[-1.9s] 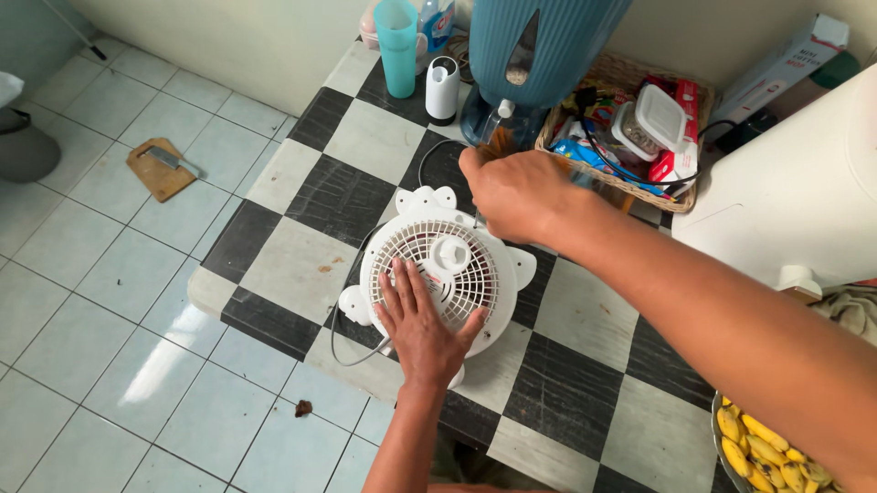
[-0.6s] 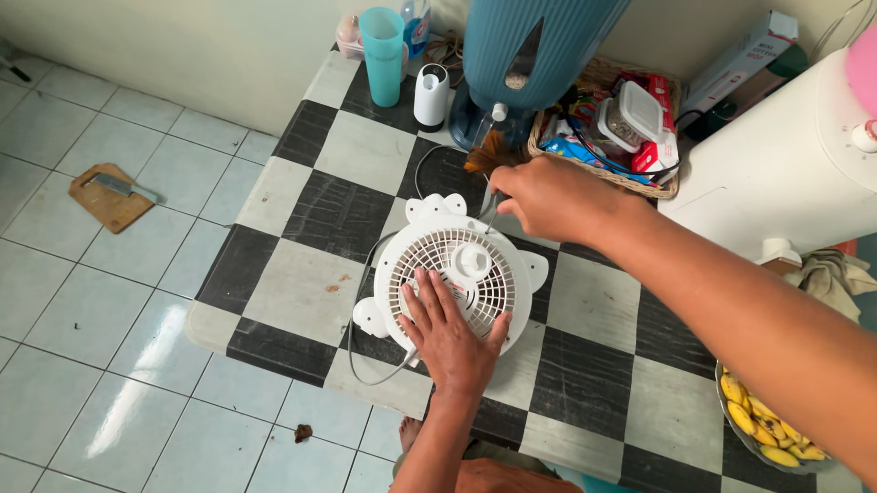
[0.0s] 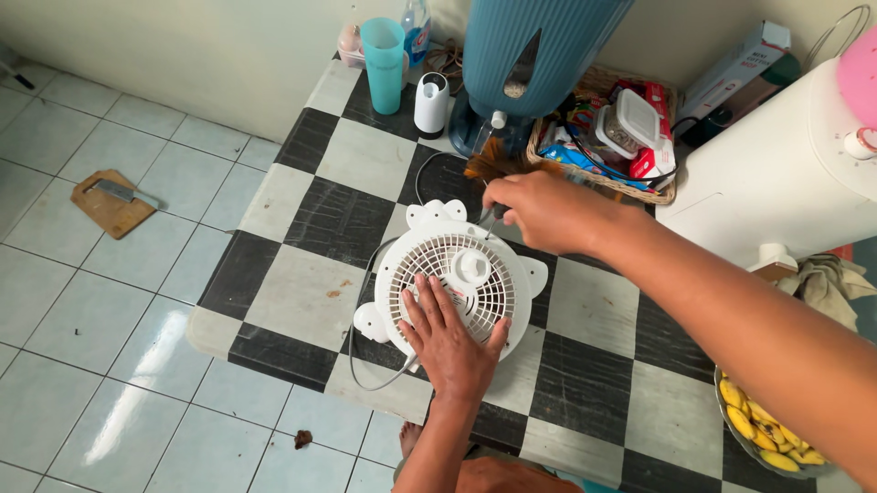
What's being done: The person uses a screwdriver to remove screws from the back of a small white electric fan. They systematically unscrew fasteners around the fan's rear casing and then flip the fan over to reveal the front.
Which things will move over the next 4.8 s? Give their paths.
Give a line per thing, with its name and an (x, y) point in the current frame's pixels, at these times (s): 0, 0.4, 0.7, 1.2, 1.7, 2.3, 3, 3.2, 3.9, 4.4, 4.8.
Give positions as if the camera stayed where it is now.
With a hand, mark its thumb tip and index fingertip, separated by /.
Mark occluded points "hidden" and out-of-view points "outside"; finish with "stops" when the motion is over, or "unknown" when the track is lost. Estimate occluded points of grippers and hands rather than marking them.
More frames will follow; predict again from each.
screwdriver with black and red handle: (496, 214) (496, 208) (491, 213) (490, 218) (490, 218) (487, 220) (491, 219) (484, 224) (496, 219) (491, 219) (513, 210)
right hand: (502, 223)/(491, 206) (487, 214)/(515, 203) (515, 221)/(496, 207) (482, 216)/(511, 201) (497, 225)/(505, 202) (484, 212)/(503, 201) (491, 224)/(518, 209) (478, 219)/(507, 213) (516, 226)/(509, 202) (492, 216)/(521, 203) (506, 203)/(548, 210)

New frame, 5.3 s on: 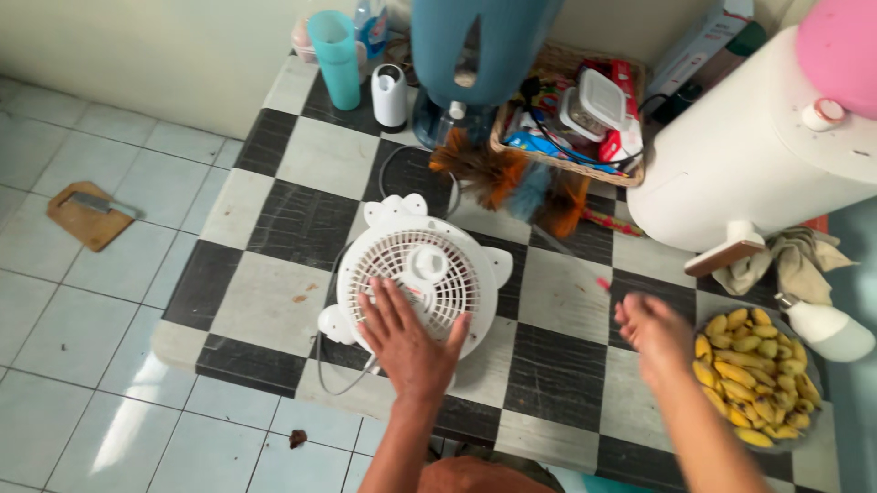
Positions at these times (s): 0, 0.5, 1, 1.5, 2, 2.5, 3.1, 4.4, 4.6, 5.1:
white and pink electric fan: (417, 285) (412, 291) (412, 291) (418, 287) (439, 271) (432, 274) (417, 280) (411, 275) stops
screwdriver with black and red handle: (598, 279) (578, 336) (581, 323) (584, 338) stops
left hand: (466, 318)/(385, 282) (520, 375)/(524, 342) (512, 384)/(520, 361) (457, 383)/(432, 336) (472, 378)/(405, 331) (461, 373)/(364, 312) (372, 365)/(334, 286) (338, 359)/(312, 311) (338, 360)/(312, 308) (343, 364)/(322, 305)
right hand: (628, 296)/(621, 297) (587, 364)/(601, 363) (576, 331)/(584, 325) (487, 268)/(473, 283) (506, 287)/(502, 279) (435, 348)/(480, 323) (378, 432)/(399, 374) (448, 401)/(453, 387) (459, 342)/(450, 295) (438, 370)/(433, 346)

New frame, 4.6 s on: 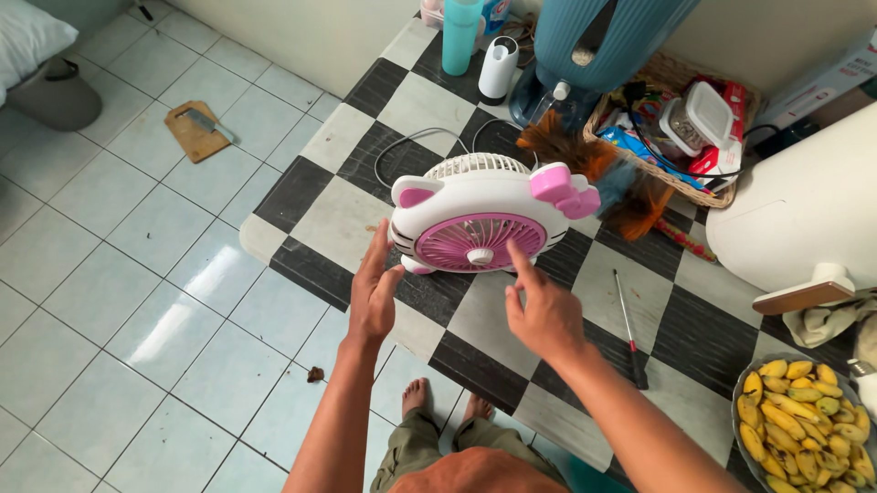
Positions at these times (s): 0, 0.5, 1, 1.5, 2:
right hand: (510, 291)/(514, 241) (479, 320)/(478, 297) (474, 255)/(479, 267) (518, 277)/(524, 247) (546, 266)/(541, 269)

